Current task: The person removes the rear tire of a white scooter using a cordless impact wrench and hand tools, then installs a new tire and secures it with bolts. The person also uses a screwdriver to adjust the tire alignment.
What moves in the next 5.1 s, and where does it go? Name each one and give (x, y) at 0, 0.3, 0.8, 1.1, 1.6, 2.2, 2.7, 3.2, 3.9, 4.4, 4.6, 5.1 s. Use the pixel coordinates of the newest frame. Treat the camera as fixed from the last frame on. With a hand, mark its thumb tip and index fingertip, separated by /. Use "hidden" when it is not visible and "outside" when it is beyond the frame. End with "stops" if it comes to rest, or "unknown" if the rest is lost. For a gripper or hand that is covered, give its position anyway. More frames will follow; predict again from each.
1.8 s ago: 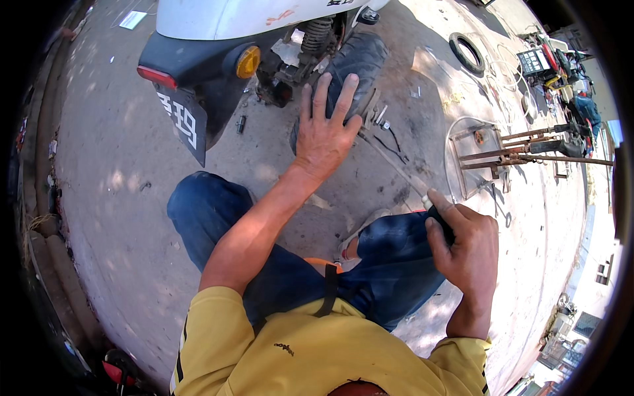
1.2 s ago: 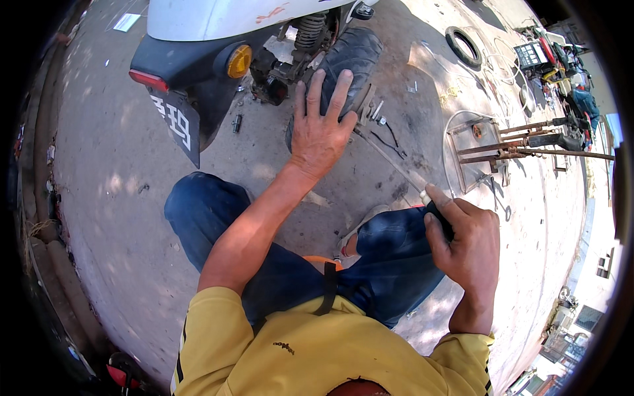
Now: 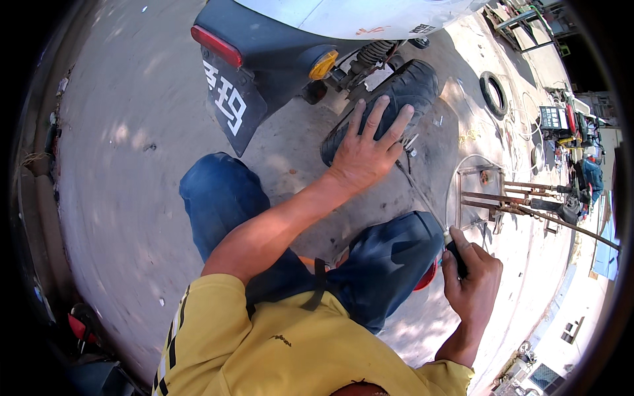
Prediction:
long screwdriver with dark green and white handle: (433, 215) (434, 216) (451, 205) (462, 194) (477, 191) (459, 182) (461, 182) (460, 183) (459, 183) (456, 184) (463, 182) (465, 184)
left hand: (394, 147)/(386, 147) (388, 141)/(384, 143) (383, 138)/(383, 139) (372, 139)/(390, 134) (387, 143)/(389, 103) (383, 107)/(347, 95) (380, 105)/(343, 94) (383, 105)/(349, 97) (378, 116)/(347, 112) (375, 112)/(347, 109) (370, 109)/(342, 107) (366, 102)/(340, 101)
right hand: (451, 255)/(456, 229) (447, 255)/(452, 231) (464, 240)/(466, 218) (481, 222)/(482, 220) (492, 224)/(487, 207) (485, 205)/(481, 194) (484, 203)/(481, 194) (485, 208)/(481, 193) (484, 220)/(477, 195) (479, 222)/(478, 204) (474, 214)/(484, 213) (472, 229)/(483, 230)

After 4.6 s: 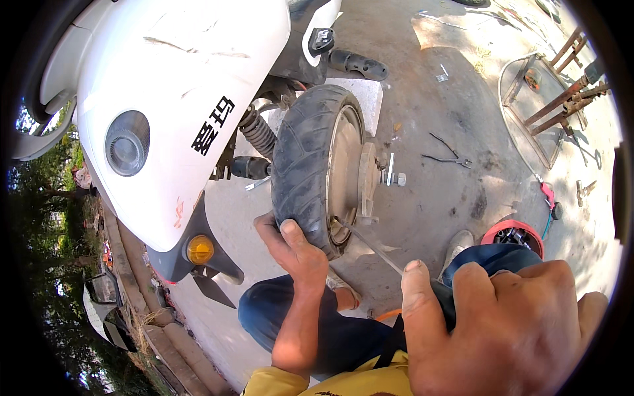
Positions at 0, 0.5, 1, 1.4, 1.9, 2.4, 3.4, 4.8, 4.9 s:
long screwdriver with dark green and white handle: (396, 268) (405, 237) (411, 207) (412, 195) (412, 183) (424, 152) (423, 133) (481, 133) (481, 133)
left hand: (283, 220)/(284, 215) (282, 210)/(284, 206) (285, 209)/(284, 204) (287, 209)/(286, 205) (289, 205)/(285, 202) (297, 187)/(286, 191) (302, 176)/(286, 183) (294, 196)/(265, 180) (293, 207)/(261, 188)
right hand: (439, 307)/(464, 297) (434, 335)/(463, 328) (451, 291)/(437, 263) (453, 283)/(444, 254) (450, 279)/(444, 250) (470, 263)/(464, 230) (462, 266)/(462, 224) (418, 268)/(417, 261) (409, 282)/(406, 275)

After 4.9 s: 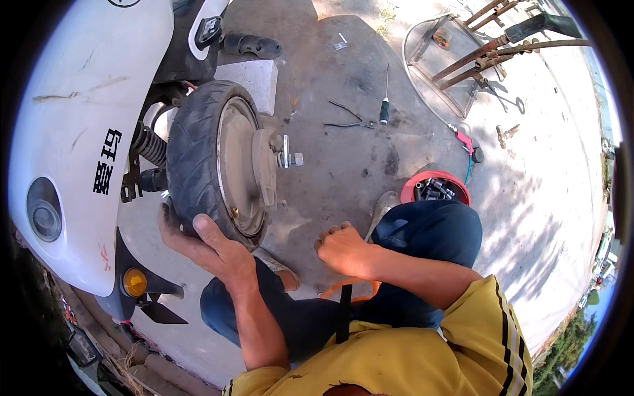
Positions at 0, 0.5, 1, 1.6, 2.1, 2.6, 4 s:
left hand: (195, 216)/(165, 201) (132, 309)/(167, 241) (104, 393)/(102, 354) outside outside outside outside
right hand: (335, 250)/(331, 243) (305, 285)/(311, 271) (355, 283)/(323, 284) (95, 287)/(157, 253) (126, 302)/(131, 276) (132, 347)/(121, 321) (176, 395)/outside

